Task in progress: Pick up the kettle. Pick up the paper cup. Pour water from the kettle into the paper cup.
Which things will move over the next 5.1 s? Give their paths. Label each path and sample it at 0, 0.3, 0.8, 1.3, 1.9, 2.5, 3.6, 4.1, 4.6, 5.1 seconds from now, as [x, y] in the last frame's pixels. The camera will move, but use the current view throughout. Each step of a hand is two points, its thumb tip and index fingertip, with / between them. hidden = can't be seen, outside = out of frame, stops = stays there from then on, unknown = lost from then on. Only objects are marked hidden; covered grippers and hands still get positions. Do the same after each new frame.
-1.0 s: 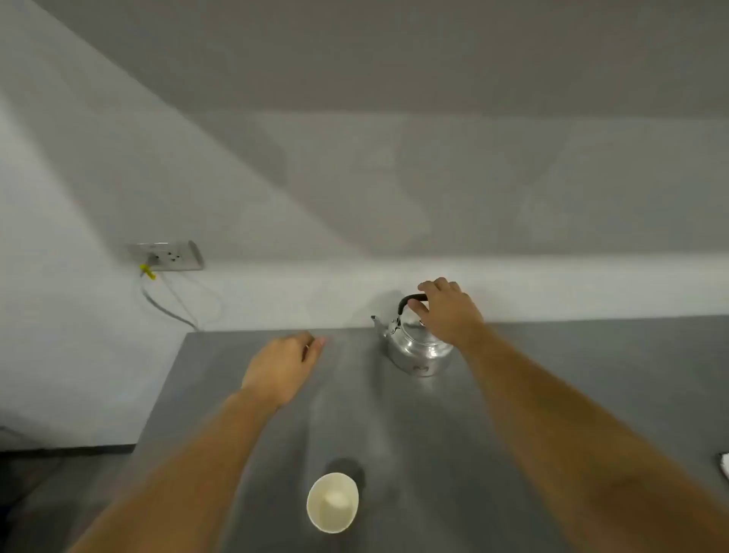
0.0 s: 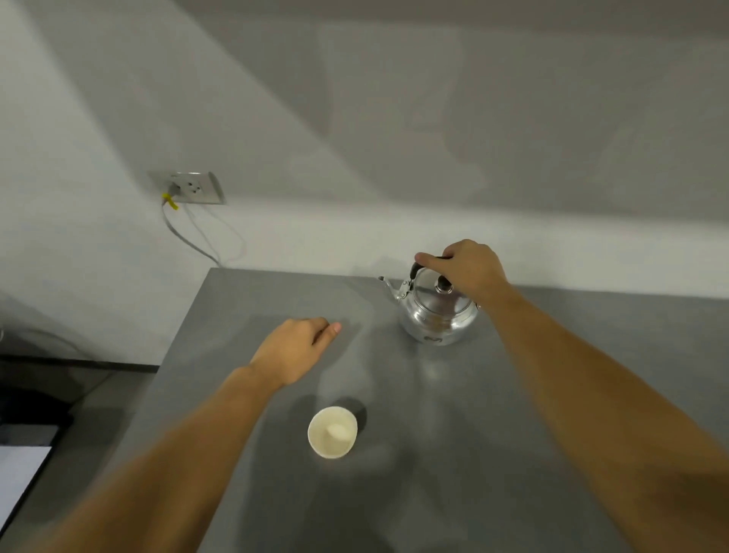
silver kettle with black handle: [437, 308] [437, 352] [428, 421] [428, 451] [427, 425] [430, 418] stops
left hand: [336, 323]/[316, 348] [335, 406]/[329, 392] [361, 464]/[337, 425] [362, 467]/[340, 428] [360, 466]/[340, 427] [360, 468]/[341, 428] [360, 469]/[339, 429] stops
right hand: [417, 256]/[450, 278] [411, 290]/[452, 314] [396, 357]/[442, 375] [363, 408]/[414, 407] [343, 411]/[386, 414] [342, 414]/[382, 419] [340, 412]/[379, 421] [342, 416]/[377, 422] [339, 416]/[372, 421] [338, 413]/[370, 420]

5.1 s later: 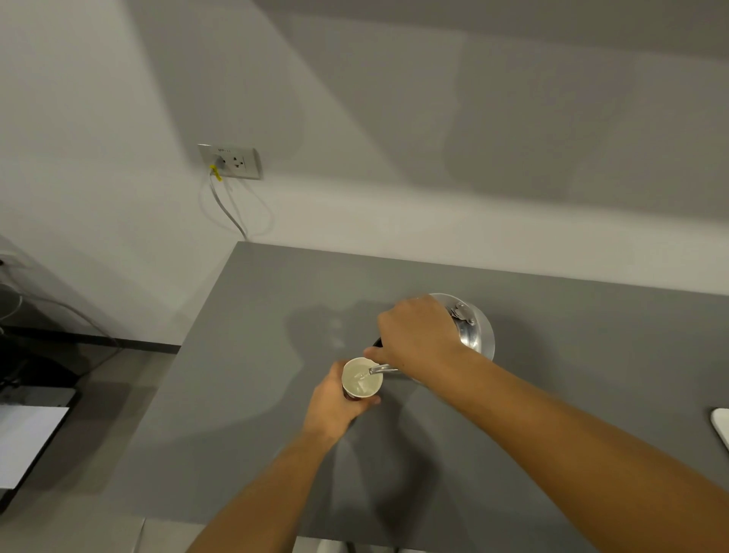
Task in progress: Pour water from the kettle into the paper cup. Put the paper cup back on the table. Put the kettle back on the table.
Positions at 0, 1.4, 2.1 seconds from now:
silver kettle with black handle: [449, 340] [473, 321] [445, 264]
left hand: [379, 405]/[362, 375] [356, 287]/[353, 307] [368, 255]/[366, 276]
right hand: [371, 343]/[401, 341] [455, 267]/[499, 287] [452, 221]/[465, 234]

